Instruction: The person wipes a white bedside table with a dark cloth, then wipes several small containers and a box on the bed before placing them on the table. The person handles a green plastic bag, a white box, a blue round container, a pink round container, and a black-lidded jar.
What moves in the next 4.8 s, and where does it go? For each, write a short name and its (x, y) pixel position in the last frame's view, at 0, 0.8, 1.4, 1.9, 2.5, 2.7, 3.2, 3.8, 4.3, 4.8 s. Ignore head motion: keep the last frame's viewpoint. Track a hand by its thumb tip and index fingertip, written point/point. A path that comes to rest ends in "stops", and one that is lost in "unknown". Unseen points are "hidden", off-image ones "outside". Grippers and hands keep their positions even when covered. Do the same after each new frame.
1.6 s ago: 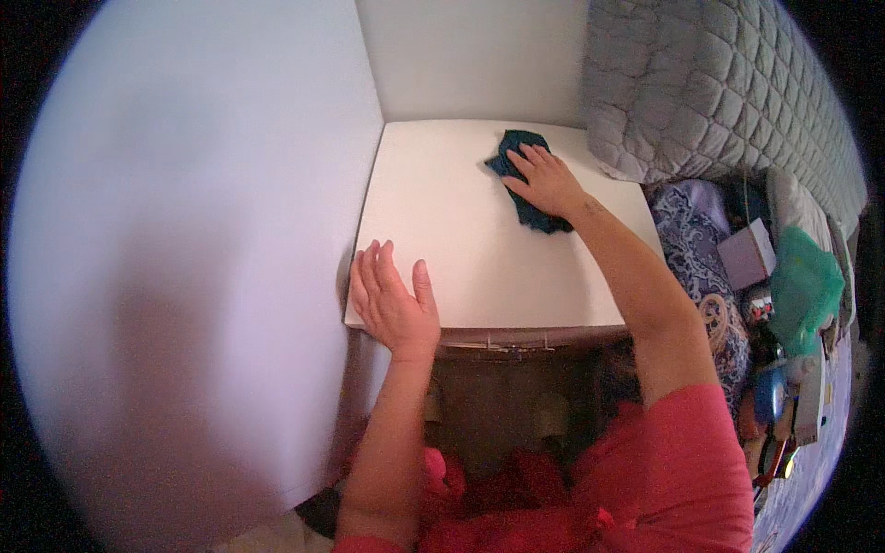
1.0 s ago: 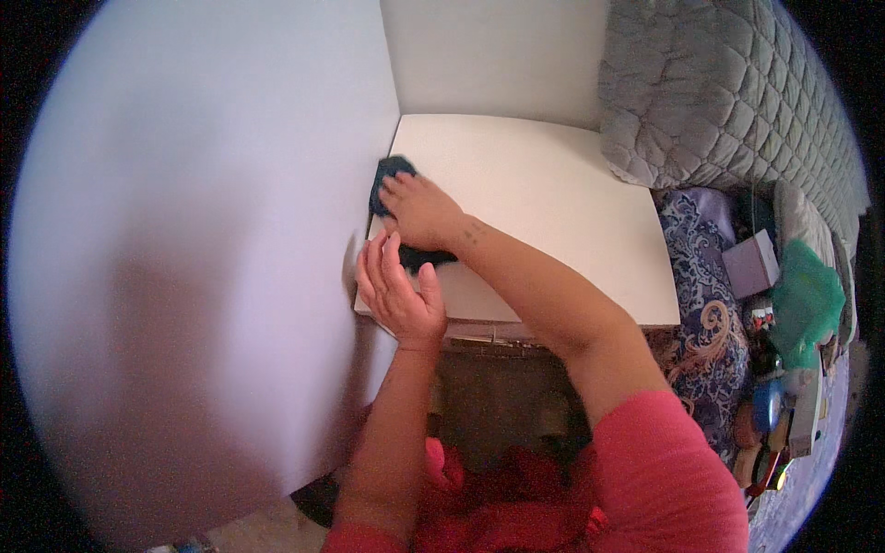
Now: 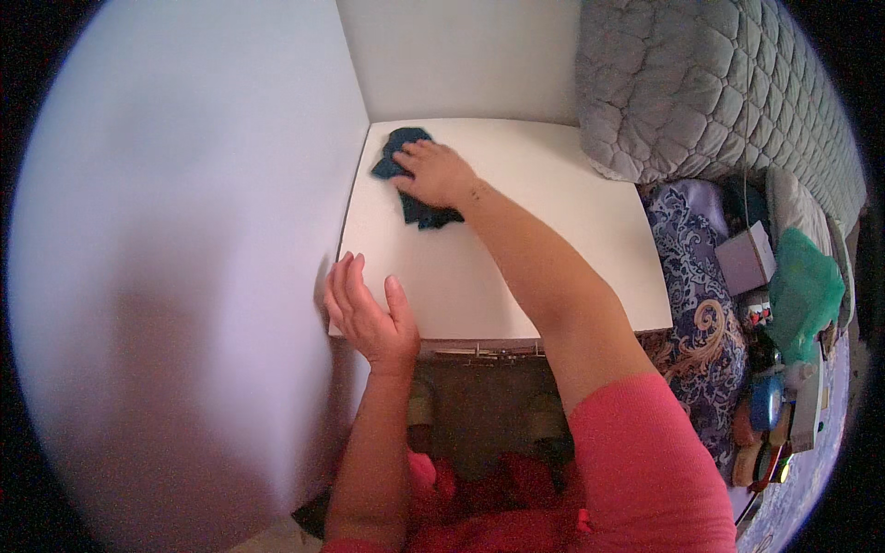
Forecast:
dark teal cloth: (411, 173) (588, 286) (487, 221) (373, 202) (637, 292) (630, 284) (559, 176) (439, 154) (365, 227) (643, 304)
left hand: (387, 279)/(358, 256) (397, 271)/(373, 254) (399, 273)/(376, 255) (398, 274)/(372, 255) (394, 272)/(370, 255) (398, 272)/(371, 255) (399, 275)/(371, 255) (410, 276)/(380, 257) (396, 273)/(368, 252) (398, 270)/(372, 251)
right hand: (399, 183)/(402, 155) (588, 275)/(594, 236) (486, 220)/(483, 185) (367, 224)/(373, 189) (624, 280)/(624, 241) (621, 273)/(622, 234) (546, 176)/(554, 149) (423, 152)/(441, 126) (375, 269)/(367, 227) (598, 274)/(608, 240)

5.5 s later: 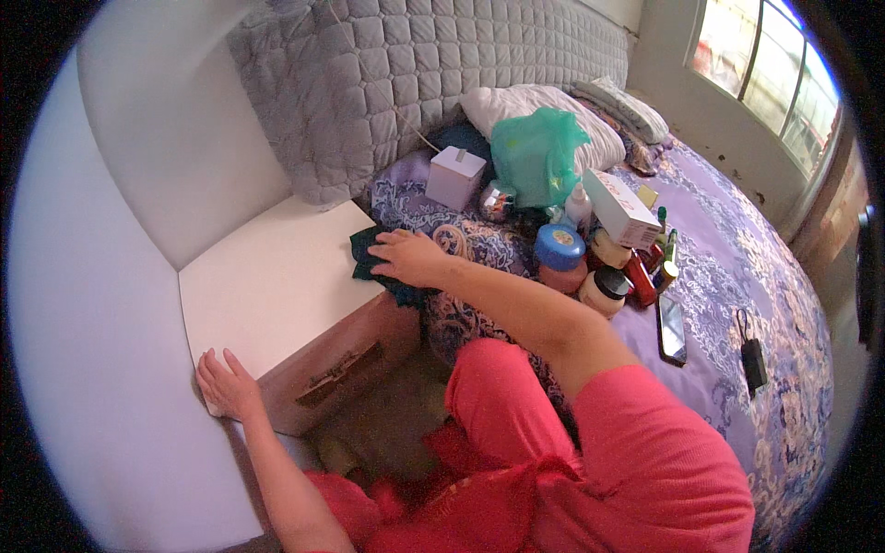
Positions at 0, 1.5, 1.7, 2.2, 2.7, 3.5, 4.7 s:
white Note 12 phone box: (621, 209) (442, 172) (291, 276) (238, 263) (209, 261) (194, 260) (194, 260)
left hand: (225, 352)/(209, 351) (227, 355)/(218, 355) (230, 355)/(221, 356) (240, 351)/(228, 351) (240, 355)/(229, 355) (234, 366)/(226, 361) (229, 368)/(226, 365)
right hand: (379, 272)/(373, 248) (512, 167)/(515, 149) (336, 226)/(340, 221) (261, 224)/(274, 226) (238, 268)/(236, 235) (251, 270)/(246, 242) (523, 155)/(524, 135)

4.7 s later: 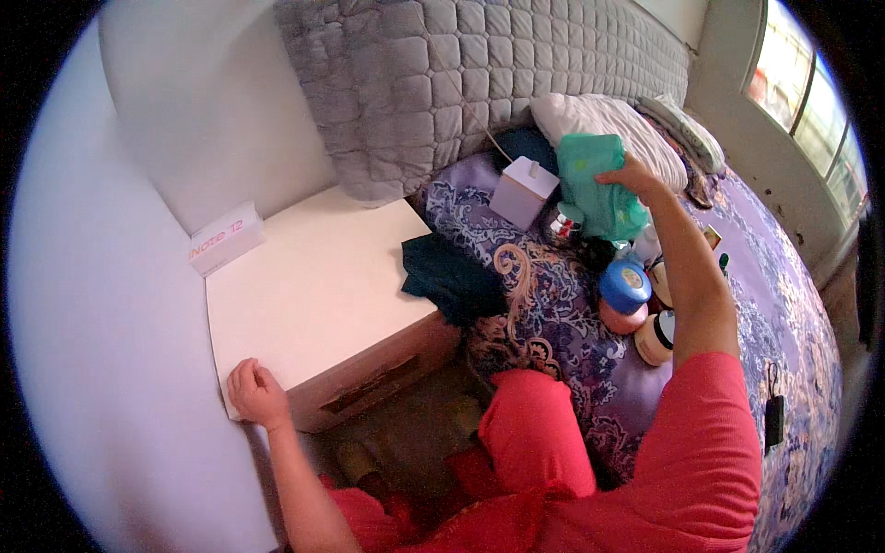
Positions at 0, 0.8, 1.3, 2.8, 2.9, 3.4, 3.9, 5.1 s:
dark teal cloth: (451, 276) (451, 276) hidden (372, 287) (361, 309) (372, 301) stops
green plastic bag: (600, 184) (464, 82) (193, 179) (202, 198) stops
small lavender cube box: (523, 192) (523, 192) (523, 192) (523, 192) (523, 192) (517, 189) (516, 184) (376, 223)
right hand: (598, 176)/(599, 152) (513, 38)/(523, 27) (220, 138)/(228, 133) (360, 312)/(356, 276) (356, 303)/(344, 265) (524, 196)/(535, 146) (520, 200)/(517, 149) (383, 236)/(388, 188)

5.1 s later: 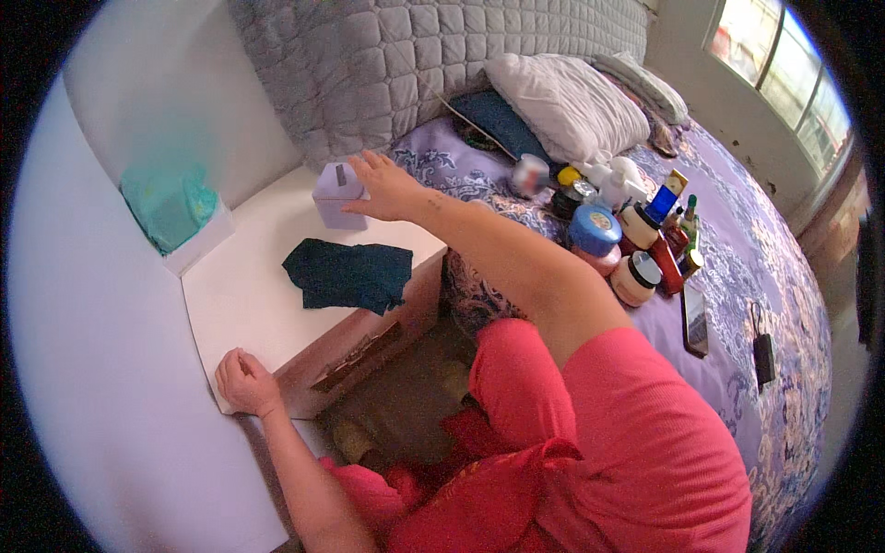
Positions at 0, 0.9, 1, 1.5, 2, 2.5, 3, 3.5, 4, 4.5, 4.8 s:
dark teal cloth: (348, 274) (348, 274) (348, 274) (348, 274) (373, 331) (344, 341) (352, 338) (336, 322) (354, 354) (372, 320) (347, 341)
blue round container: (595, 228) (587, 220) (567, 218) (298, 344) (277, 346) (335, 350) (345, 349) (313, 342) (324, 344) (342, 330) (319, 342)
left hand: (240, 351)/(236, 352) (366, 319)/(363, 308) (397, 319)/(396, 304) (254, 354)/(296, 318) (241, 356)/(270, 324) (307, 345)/(335, 310) (314, 340)/(339, 311) (275, 359)/(311, 318) (316, 343)/(335, 314) (305, 341)/(339, 309) (301, 347)/(317, 328)
right hand: (349, 207)/(350, 160) (574, 233)/(587, 179) (550, 239)/(566, 176) (325, 318)/(308, 265) (394, 306)/(374, 308) (341, 333)/(316, 297) (326, 314)/(322, 296) (331, 331)/(325, 303) (328, 346)/(314, 317) (350, 257)/(344, 263) (328, 323)/(325, 290)

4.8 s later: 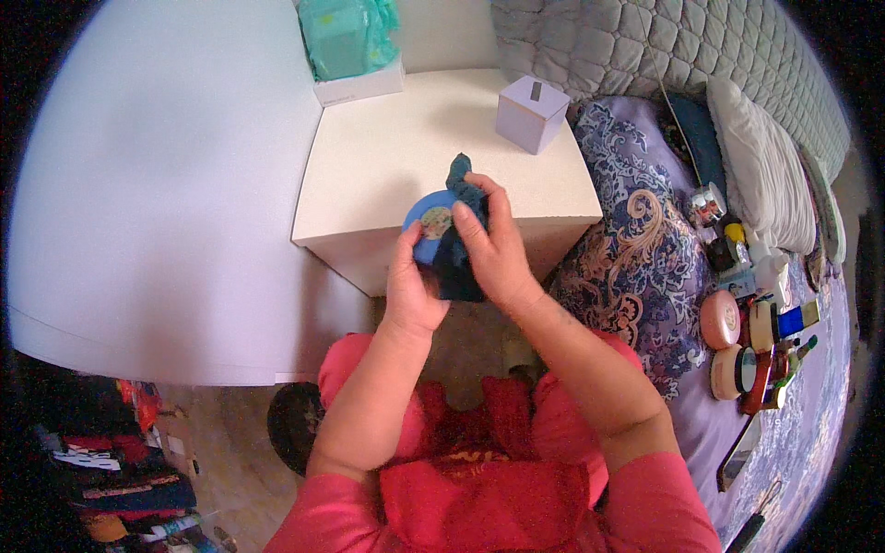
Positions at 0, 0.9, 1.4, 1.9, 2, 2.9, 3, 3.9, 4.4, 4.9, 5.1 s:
dark teal cloth: (462, 242) (480, 249) (468, 229) (471, 236) (469, 235) (482, 258) (479, 255) (442, 176) (448, 262) (493, 234) (492, 238)
blue round container: (433, 227) (446, 244) (438, 216) (442, 220) (437, 227) (448, 257) (445, 254) (429, 235) (426, 226) (455, 231) (455, 236)
left hand: (412, 221)/(438, 214) (429, 229)/(446, 222) (406, 211)/(427, 205) (412, 225)/(423, 215) (412, 224)/(428, 213) (442, 234)/(439, 224) (437, 229)/(434, 223) (414, 219)/(427, 208) (382, 224)/(412, 215) (465, 256)/(441, 207) (468, 256)/(451, 212)
right hand: (455, 214)/(470, 183) (458, 218)/(466, 186) (453, 223)/(480, 178) (462, 216)/(481, 181) (456, 225)/(482, 187) (462, 203)/(454, 200) (463, 202)/(457, 196) (429, 248)/(427, 206) (450, 223)/(475, 195) (478, 190)/(485, 170) (475, 194)/(478, 182)

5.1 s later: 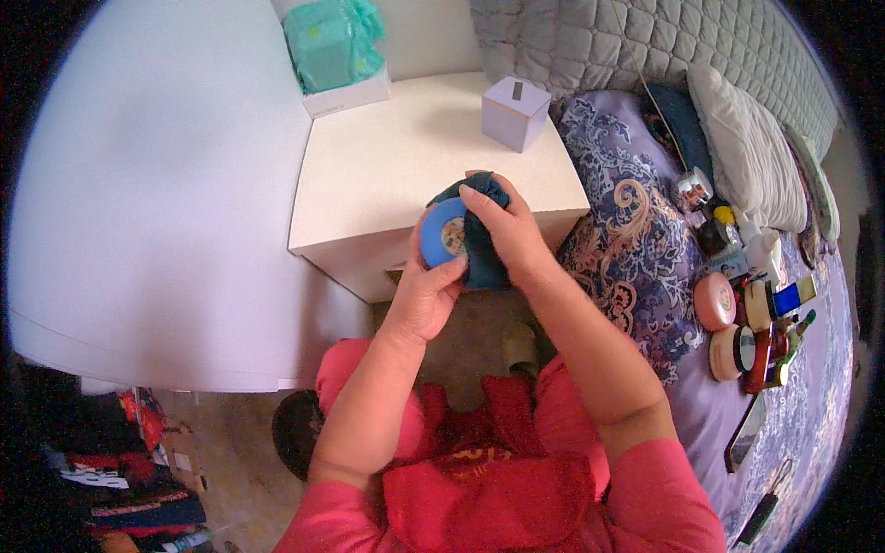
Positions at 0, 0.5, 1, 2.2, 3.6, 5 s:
dark teal cloth: (481, 235) (460, 239) (495, 240) (466, 244) (461, 231) hidden
blue round container: (445, 235) (429, 216) (465, 258) (440, 257) (320, 137) (378, 112)
left hand: (459, 253)/(440, 213) (419, 233)/(414, 212) (449, 252)/(447, 223) (410, 228)/(420, 224) (333, 147)/(331, 150) (695, 331)/(715, 264)
right hand: (462, 194)/(465, 182) (446, 204)/(470, 173) (461, 212)/(454, 198) (438, 219)/(448, 202) (462, 190)/(453, 186) (410, 326)/(396, 306)

